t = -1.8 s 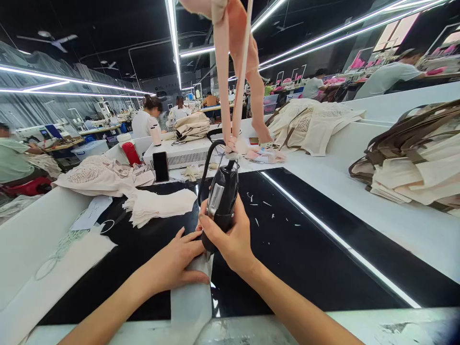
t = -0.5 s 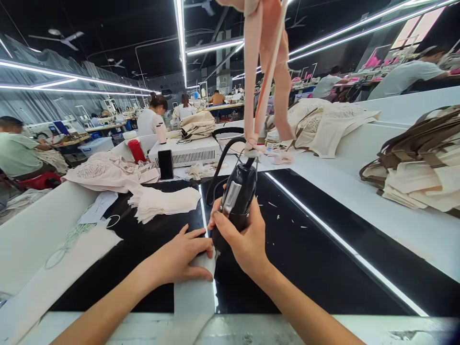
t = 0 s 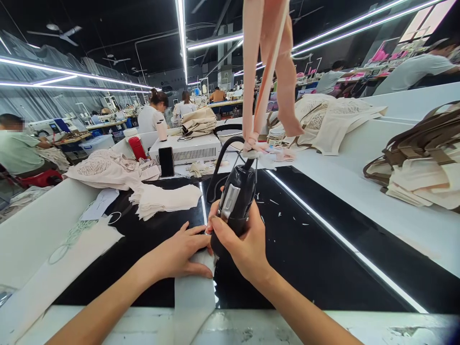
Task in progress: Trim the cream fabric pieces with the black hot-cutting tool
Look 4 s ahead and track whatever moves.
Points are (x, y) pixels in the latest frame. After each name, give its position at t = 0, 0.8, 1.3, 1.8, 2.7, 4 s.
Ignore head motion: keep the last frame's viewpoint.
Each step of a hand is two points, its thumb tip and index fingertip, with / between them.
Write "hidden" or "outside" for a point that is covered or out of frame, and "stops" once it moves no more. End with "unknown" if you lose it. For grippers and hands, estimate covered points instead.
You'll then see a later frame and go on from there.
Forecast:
black hot-cutting tool: (234, 204) (243, 199) (248, 202) (265, 212) (229, 183) (234, 187)
cream fabric piece: (195, 297) (204, 293) (203, 274) (201, 280) stops
left hand: (211, 279)/(214, 258) (200, 279)/(203, 280) (197, 256)/(210, 255) (206, 254)/(210, 252) (205, 259)/(212, 255) (202, 259)/(209, 259)
right hand: (212, 213)/(221, 206) (212, 211)/(227, 203) (217, 216)/(229, 194) (235, 223)/(243, 201) (204, 193)/(217, 180) (206, 199)/(219, 192)

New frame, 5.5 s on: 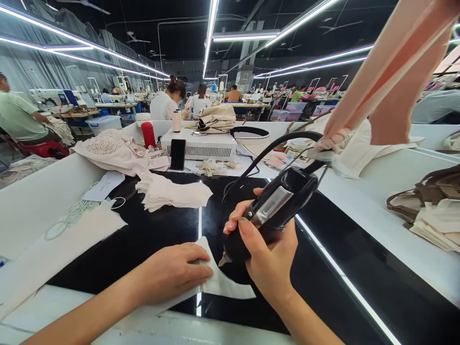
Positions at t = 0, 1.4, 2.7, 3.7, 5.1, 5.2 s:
black hot-cutting tool: (277, 209) (350, 253) (272, 213) (274, 202) stops
cream fabric piece: (211, 278) (174, 267) (171, 267) (190, 211) (179, 191) (179, 191)
cream fabric piece: hidden hidden hidden (75, 245) (93, 233) (92, 234)
left hand: (206, 277)/(210, 278) (216, 294)/(226, 293) (217, 297)/(228, 289) (188, 184)/(192, 180) (116, 213)/(113, 207) (117, 211)/(114, 205)
right hand: (233, 213)/(251, 209) (259, 243)/(281, 238) (233, 218)/(247, 212) unknown

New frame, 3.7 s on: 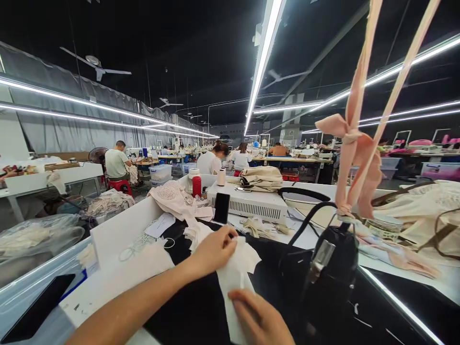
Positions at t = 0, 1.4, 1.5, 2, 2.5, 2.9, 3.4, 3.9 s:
cream fabric piece: (234, 276) (223, 247) (223, 247) (223, 247) hidden hidden hidden hidden
cream fabric piece: (133, 273) (147, 266) (146, 267) (142, 267) outside outside hidden hidden
left hand: (232, 242)/(236, 239) (160, 253)/(158, 246) (162, 251)/(159, 244) (166, 239)/(164, 241) (199, 282)/(198, 268) (201, 313)/(207, 281) outside/(228, 325) outside

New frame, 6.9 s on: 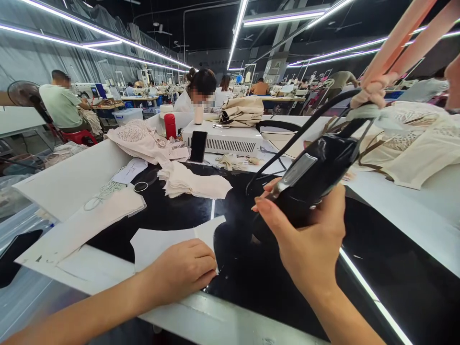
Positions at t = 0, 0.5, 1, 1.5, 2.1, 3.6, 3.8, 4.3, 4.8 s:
black hot-cutting tool: (310, 180) (280, 212) (271, 211) (270, 211) (269, 211) (263, 210) (273, 215) (316, 187) (315, 188)
cream fabric piece: (176, 241) (178, 241) (178, 239) (178, 238) (177, 238) (179, 238) (178, 241) (156, 245) (152, 248)
left hand: (216, 267)/(213, 276) (215, 266)/(216, 277) (217, 261)/(217, 271) (216, 260)/(219, 268) (214, 270)/(217, 274) (212, 272)/(218, 268) (209, 283)/(214, 278) (218, 270)/(226, 267) (223, 261)/(232, 257)
right hand: (256, 192)/(287, 179) (250, 230)/(270, 196) (245, 228)/(266, 196) (245, 227)/(265, 196) (246, 228)/(267, 197) (239, 224)/(260, 196) (245, 230)/(266, 198) (267, 195)/(286, 193) (261, 198)/(278, 196)

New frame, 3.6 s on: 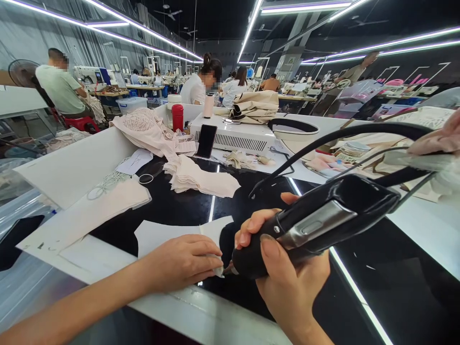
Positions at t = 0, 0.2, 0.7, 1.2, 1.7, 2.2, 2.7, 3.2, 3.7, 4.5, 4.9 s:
black hot-cutting tool: (316, 222) (323, 232) (339, 200) (329, 200) (330, 201) (340, 201) (337, 203) (332, 203) (330, 204) (344, 217) (338, 213)
cream fabric piece: (183, 234) (182, 237) (160, 241) stops
left hand: (217, 272)/(223, 267) (213, 282)/(219, 278) (224, 270)/(231, 267) (228, 261)/(237, 257) (228, 260)/(239, 257) (229, 260)/(238, 259) (231, 261)/(236, 259) (233, 261)/(235, 258) (230, 260)/(233, 258) (221, 260)/(228, 268) (221, 261)/(228, 272)
right hand: (259, 228)/(283, 200) (268, 237)/(291, 202) (288, 198)/(308, 197) (280, 201)/(299, 200) (276, 204)/(298, 200) (283, 202)/(302, 202) (282, 204)/(302, 203) (277, 206)/(297, 203) (278, 205)/(297, 203) (282, 216)/(306, 214) (279, 214)/(303, 213)

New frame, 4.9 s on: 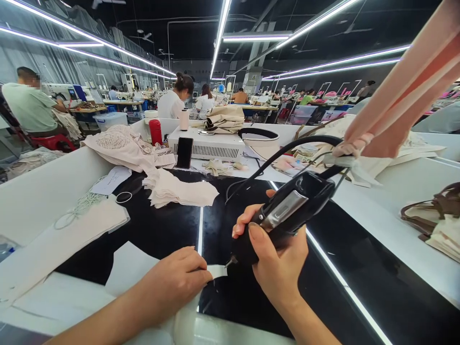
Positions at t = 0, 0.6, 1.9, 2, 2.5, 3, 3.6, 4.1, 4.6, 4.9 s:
black hot-cutting tool: (286, 211) (289, 213) (283, 211) (278, 208) (282, 223) (289, 221) (293, 230) (298, 240) (295, 244) (294, 242)
cream fabric piece: (137, 265) (137, 267) (137, 267) (137, 267) (137, 267) (137, 267) (140, 267) (147, 262) (157, 254) (159, 254)
left hand: (204, 273)/(213, 283) (205, 280)/(213, 287) (204, 280)/(215, 285) (204, 280)/(214, 285) (206, 279)/(214, 288) (203, 280)/(212, 286) (184, 278)/(201, 276) (177, 285)/(195, 292) (187, 273)/(202, 280) (192, 279)/(202, 276)
right hand: (244, 218)/(263, 214) (245, 218)/(262, 213) (242, 216)/(258, 202) (241, 214)/(256, 202) (238, 228)/(258, 205) (245, 225)/(266, 203) (240, 234)/(260, 229) (242, 242)/(263, 237) (236, 244)/(259, 235) (238, 245)/(260, 236)

